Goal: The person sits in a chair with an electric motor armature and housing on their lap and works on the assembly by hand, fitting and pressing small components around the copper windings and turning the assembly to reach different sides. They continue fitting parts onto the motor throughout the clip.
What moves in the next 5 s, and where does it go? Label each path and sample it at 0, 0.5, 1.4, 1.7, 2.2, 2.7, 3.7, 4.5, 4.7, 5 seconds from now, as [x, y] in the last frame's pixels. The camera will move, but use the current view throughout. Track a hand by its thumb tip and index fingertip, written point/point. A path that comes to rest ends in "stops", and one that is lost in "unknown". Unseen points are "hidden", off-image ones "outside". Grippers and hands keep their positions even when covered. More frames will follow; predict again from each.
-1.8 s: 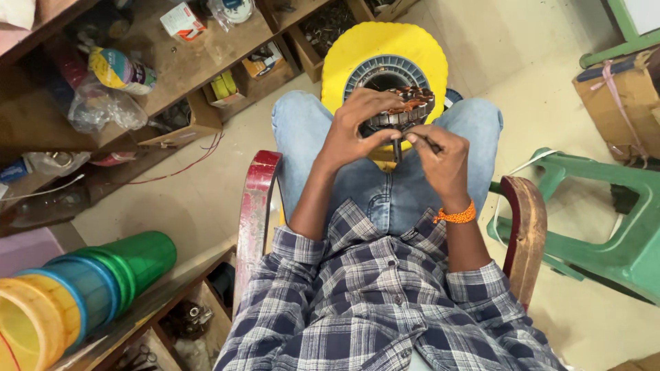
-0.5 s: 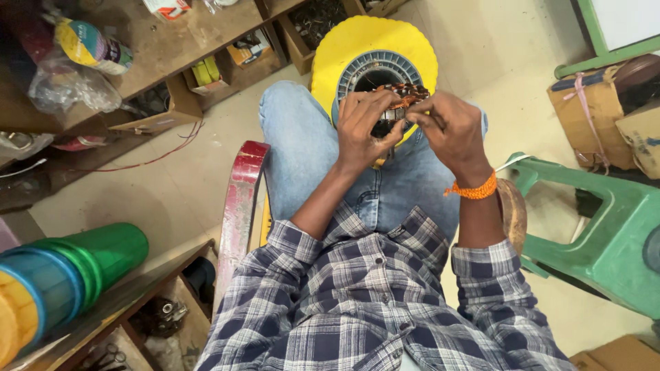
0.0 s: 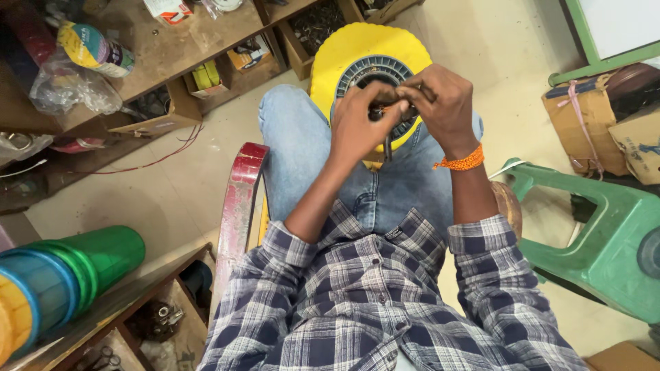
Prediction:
left hand: [402, 112]/[395, 91] [376, 105]/[381, 98] [394, 128]/[388, 99] [396, 126]/[389, 93] [390, 97]/[396, 90] [369, 105]/[379, 98] [397, 128]/[390, 97] [381, 88]/[388, 87] [381, 97]/[385, 80] [383, 97]/[391, 92]
right hand: [400, 87]/[410, 85] [388, 121]/[400, 121] [415, 124]/[417, 121] [405, 97]/[409, 94] [397, 93]/[408, 92] [385, 135]/[388, 137] [400, 109]/[411, 106] [388, 83]/[406, 83] [392, 79]/[409, 82] [405, 83]/[418, 86]

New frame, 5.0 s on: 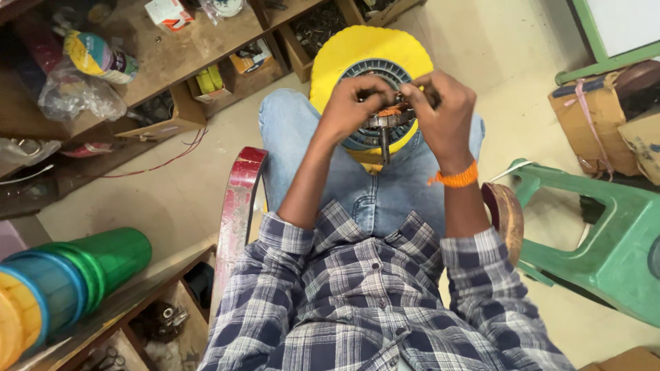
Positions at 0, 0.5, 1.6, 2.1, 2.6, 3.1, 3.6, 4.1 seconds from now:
left hand: [383, 100]/[390, 95] [369, 105]/[377, 105] [402, 129]/[393, 97] [398, 96]/[404, 87] [373, 113]/[380, 105] [374, 111]/[381, 103] [389, 141]/[389, 107] [395, 134]/[390, 107]
right hand: [404, 86]/[417, 89] [386, 140]/[388, 137] [403, 92]/[410, 92] [393, 83]/[409, 81] [391, 126]/[398, 121] [388, 138]/[390, 135] [413, 145]/[412, 142] [406, 118]/[413, 115]

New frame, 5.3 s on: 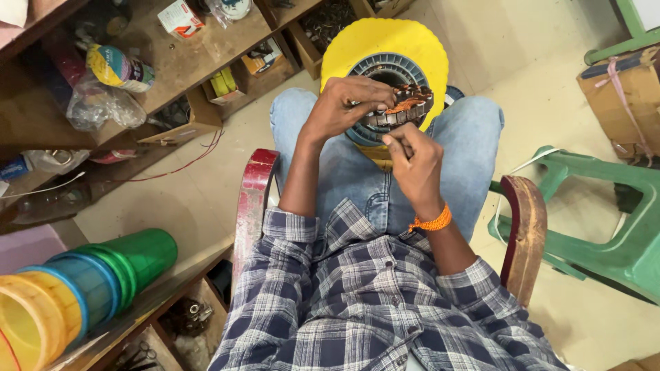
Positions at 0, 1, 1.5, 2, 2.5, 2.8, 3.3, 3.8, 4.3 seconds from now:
left hand: [381, 106]/[390, 97] [409, 125]/[402, 94] [411, 92]/[415, 85] [382, 102]/[392, 94] [410, 125]/[405, 96] [409, 122]/[403, 94] [412, 88]/[416, 79] [383, 105]/[388, 95] [409, 125]/[402, 96]
right hand: [389, 137]/[395, 139] [418, 94]/[427, 92] [415, 85]/[425, 83] [391, 134]/[396, 137] [441, 129]/[444, 126] [418, 99]/[419, 95] [411, 78]/[425, 75] [389, 136]/[397, 137] [442, 123]/[445, 119]

